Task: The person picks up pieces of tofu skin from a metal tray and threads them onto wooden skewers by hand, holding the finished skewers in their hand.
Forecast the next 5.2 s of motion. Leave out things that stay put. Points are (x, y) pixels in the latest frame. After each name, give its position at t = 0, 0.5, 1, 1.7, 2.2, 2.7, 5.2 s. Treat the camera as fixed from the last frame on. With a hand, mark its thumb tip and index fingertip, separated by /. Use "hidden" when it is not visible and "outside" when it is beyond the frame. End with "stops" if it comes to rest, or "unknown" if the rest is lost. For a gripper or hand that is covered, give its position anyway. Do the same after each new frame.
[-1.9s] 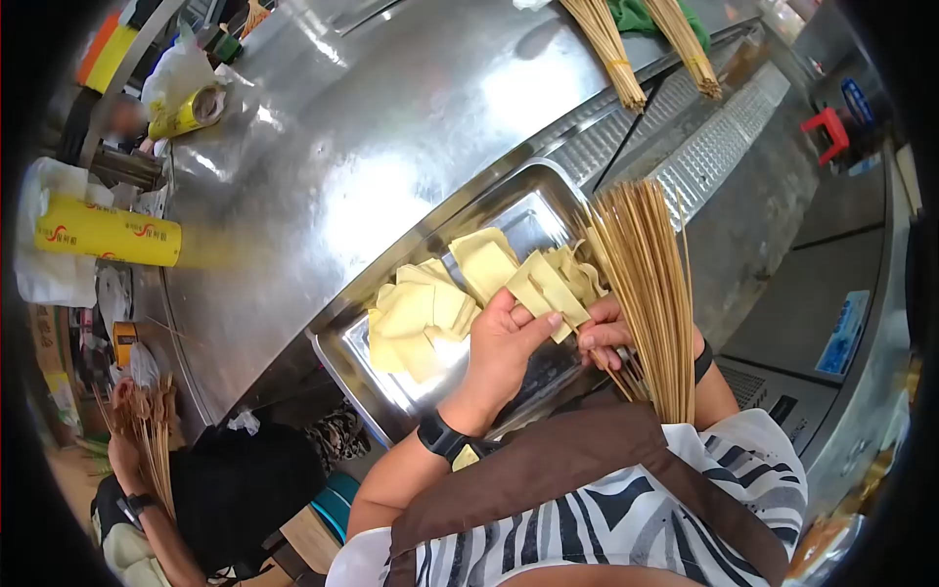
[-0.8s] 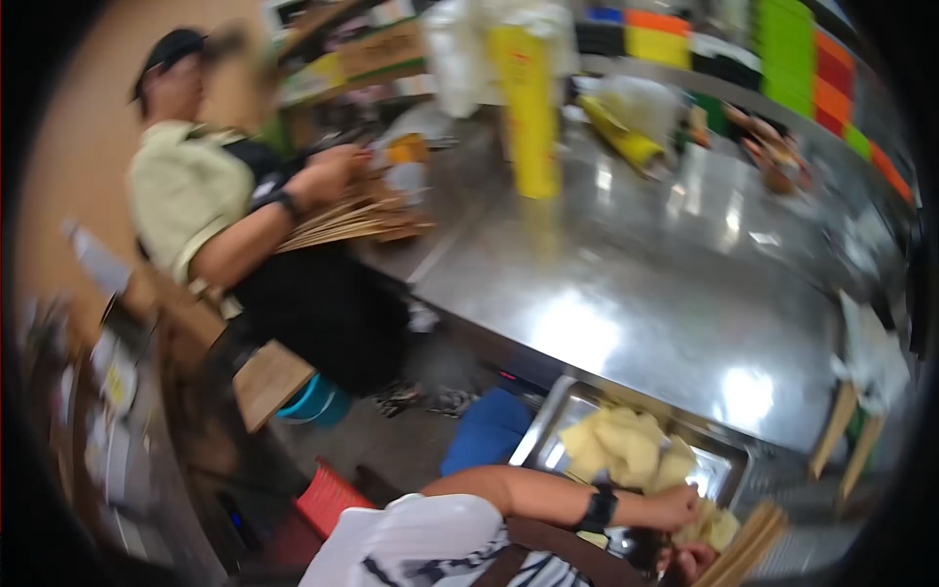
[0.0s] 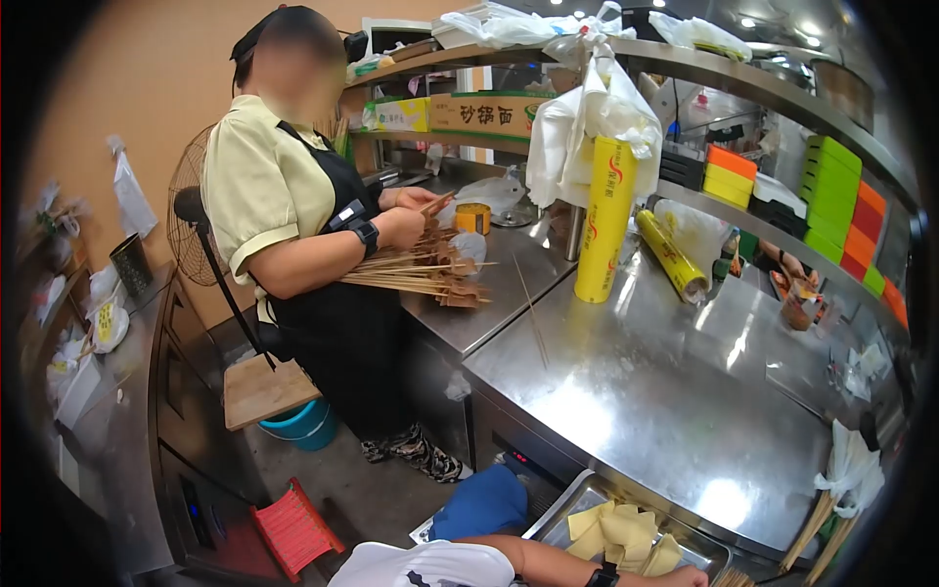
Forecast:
bundle of bare wooden skewers: (734, 580) (739, 585) outside outside outside outside outside
tofu skin piece: hidden hidden hidden (681, 559) (679, 561) (681, 560) (698, 571)
left hand: outside outside (666, 560)/(680, 553) (666, 563)/(672, 558) (662, 565)/(666, 561) (655, 570)/(660, 565) (597, 584)/outside
right hand: (672, 528)/(660, 527) (680, 528)/(666, 528) outside outside outside outside outside

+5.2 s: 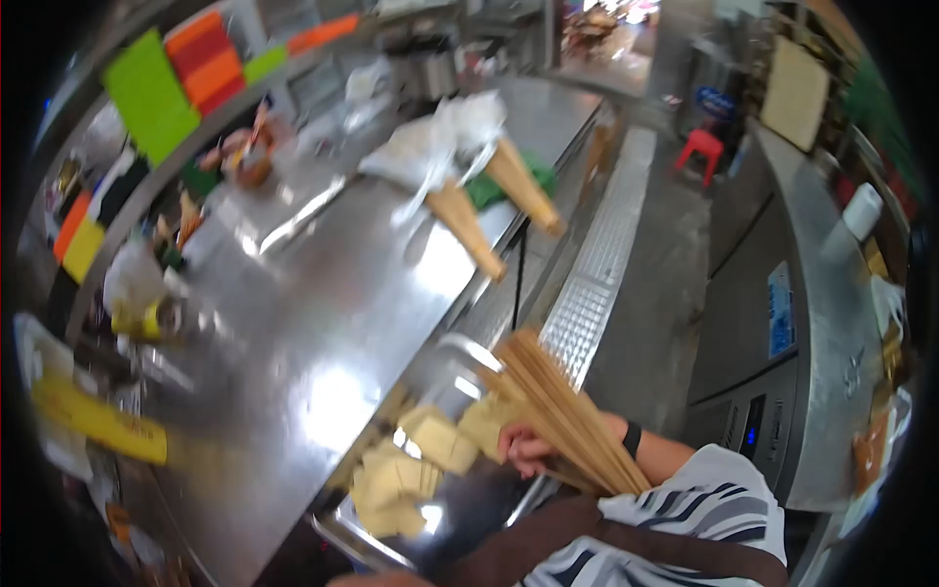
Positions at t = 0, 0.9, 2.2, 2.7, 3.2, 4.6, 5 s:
bundle of bare wooden skewers: (569, 411) (553, 407) (550, 407) (551, 409) (552, 408) stops
tofu skin piece: (439, 437) (424, 439) (417, 418) (441, 433) (461, 437) (467, 445) (473, 435)
left hand: outside (424, 452)/(424, 447) (432, 426)/(428, 412) (441, 431)/(423, 409) (465, 441)/(452, 419) (480, 448)/(466, 427) (487, 438)/(481, 421)
right hand: (514, 452)/(511, 462) (509, 451)/(509, 455) (506, 453)/(509, 456) (507, 455)/(512, 458) (510, 454)/(514, 457) (504, 452)/(512, 441) (504, 442)/(512, 429)

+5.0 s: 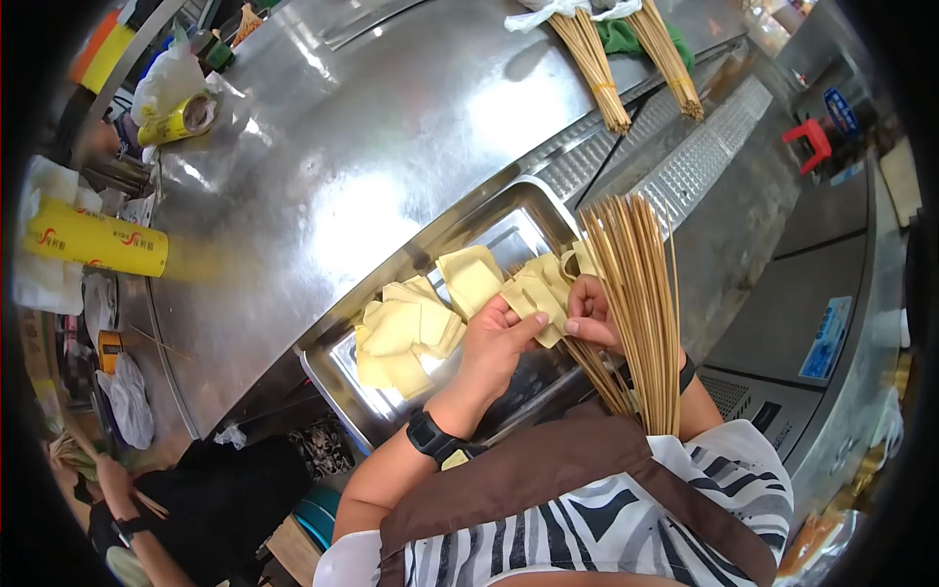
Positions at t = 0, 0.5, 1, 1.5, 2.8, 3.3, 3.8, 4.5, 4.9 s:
bundle of bare wooden skewers: (640, 302) (640, 303) (630, 309) (641, 301) (632, 306) (630, 308) (627, 301) (620, 288) (620, 288)
bunch of tofu skin skewers: (555, 277) (562, 277) (548, 311) (553, 288) (549, 296) (549, 299) (547, 293) (540, 280) (534, 280)
tofu skin piece: (472, 280) (472, 280) (472, 280) (472, 280) (466, 272) (463, 263) (477, 272) (479, 265) (469, 251)
single wooden skewer: hidden hidden (589, 314) (574, 333) (568, 344) (571, 355) (569, 351) (557, 342) (550, 336)
left hand: (544, 314)/(542, 290) (548, 298)/(528, 280) (562, 267)/(558, 268) (494, 307)/(493, 284) (474, 262)/(473, 244) (478, 253)/(474, 233) (486, 262)/(469, 228) (484, 267)/(478, 237) (471, 255)/(473, 237)
right hand: (565, 328)/(578, 315) (570, 340)/(555, 344) (565, 336)/(555, 341) (571, 326)/(572, 345) (565, 342)/(570, 365) (561, 346)/(568, 368) (559, 338)/(565, 361) (550, 331)/(556, 353) (546, 327)/(552, 351)

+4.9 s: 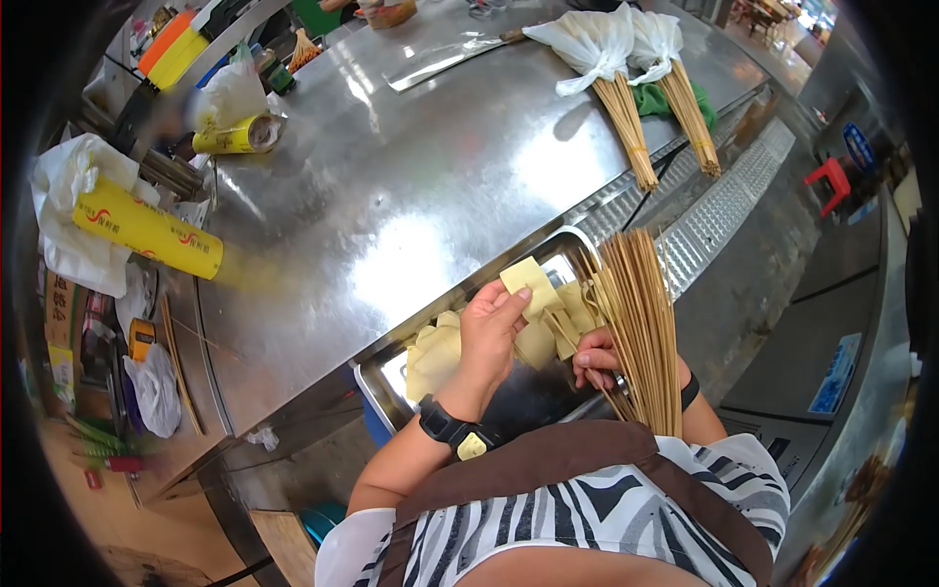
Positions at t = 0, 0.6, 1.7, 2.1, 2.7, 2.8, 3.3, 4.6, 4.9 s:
bundle of bare wooden skewers: (643, 323) (640, 322) (596, 299) (584, 300) (612, 324) (619, 334) (645, 345) (646, 330) (650, 336)
bunch of tofu skin skewers: (574, 314) (570, 314) (536, 289) (522, 291) (549, 308) (556, 314) (587, 320) (591, 317) (594, 314)
tofu skin piece: (530, 286) (532, 289) (502, 303) (489, 307) (515, 321) (525, 327) (559, 333) hidden hidden
single wooden skewer: (584, 361) (584, 362) (551, 353) (536, 352) (564, 375) (573, 384) (601, 391) hidden hidden
left hand: (523, 291)/(524, 276) (520, 294)/(518, 279) (496, 309)/(497, 290) (486, 307)/(490, 291) (518, 327)/(517, 304) (528, 334)/(527, 309) (555, 326)/(561, 318) (586, 289)/(576, 277) (579, 295)/(572, 301)
right hand: (581, 353)/(584, 373) (579, 354)/(581, 374) (543, 341)/(547, 351) (532, 346)/(537, 355) (554, 363)/(562, 372) (566, 369)/(569, 370) (594, 355)/(591, 354) (590, 357)/(575, 361) (591, 346)/(582, 363)

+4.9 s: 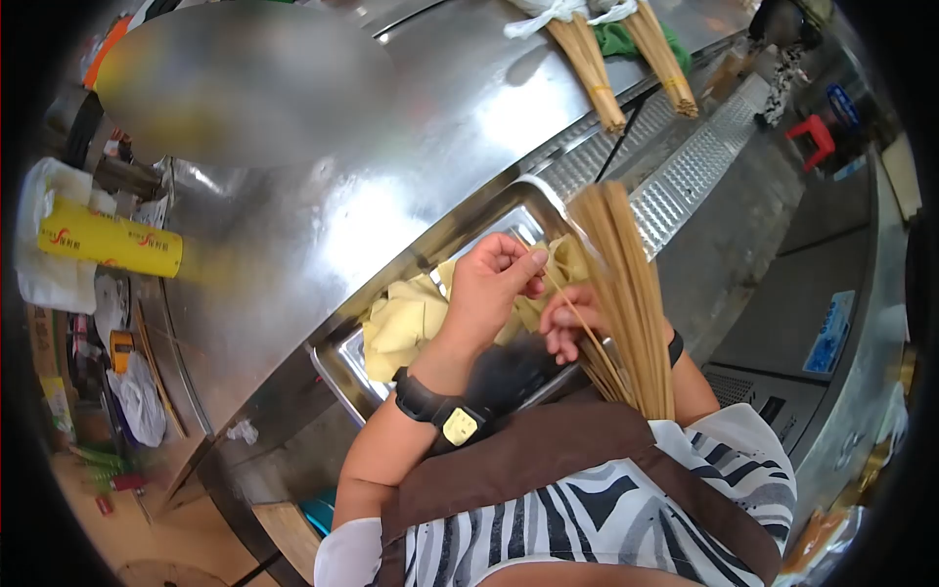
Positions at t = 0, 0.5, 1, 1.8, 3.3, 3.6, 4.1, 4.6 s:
bunch of tofu skin skewers: (559, 271) (538, 280) (539, 282) (532, 281) (529, 283) stops
tofu skin piece: hidden (484, 300) (484, 300) (471, 287) (460, 263) (449, 253) (461, 257) (482, 280)
single wooden skewer: (575, 313) (559, 316) (555, 316) (550, 313) (547, 332) stops
left hand: (539, 250)/(532, 257) (488, 334)/(488, 315) (482, 336)/(495, 317) (477, 328)/(480, 310) (447, 261)/(451, 254) (440, 253)/(439, 243) (459, 271)/(456, 252) (470, 278)/(460, 251)
right hand: (558, 308)/(550, 328) (569, 314)/(567, 326) (563, 318)/(558, 328) (558, 318)/(555, 328) (547, 332)/(546, 339) stops

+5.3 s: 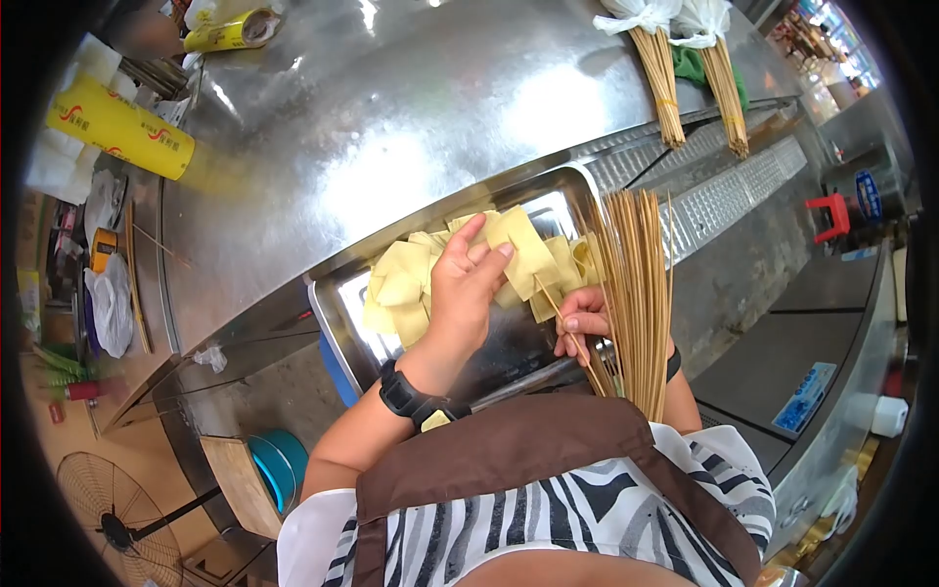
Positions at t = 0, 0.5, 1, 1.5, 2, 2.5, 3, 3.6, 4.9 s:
bundle of bare wooden skewers: (638, 296) (638, 295) (636, 295) (646, 292) (648, 292) (663, 292) (677, 297) (666, 294) (675, 302)
bunch of tofu skin skewers: (565, 270) (568, 268) (568, 258) (583, 262) (588, 260) (595, 260) (612, 262) (601, 260) hidden
tofu skin piece: (522, 251) (529, 260) (541, 286) (552, 277) (564, 266) (572, 260) (582, 260) (584, 255) hidden
single wooden skewer: (565, 323) (567, 324) (579, 337) hidden hidden hidden hidden hidden hidden
left hand: (504, 244)/(497, 219) (517, 261)/(505, 236) (540, 288)/(536, 265) (540, 255)/(551, 258) (555, 252)/(560, 259) (565, 251)/(561, 257) (580, 264)/(572, 252) (570, 267)/(553, 237) (595, 310)/(614, 279)
right hand: (566, 319)/(567, 330) (567, 317)/(569, 329) (568, 318)/(581, 309) (577, 319)/(581, 331) (584, 313)/(579, 317) (590, 326)/(572, 328) (607, 336)/(590, 340) (600, 326)/(583, 329) (612, 291)/(588, 289)

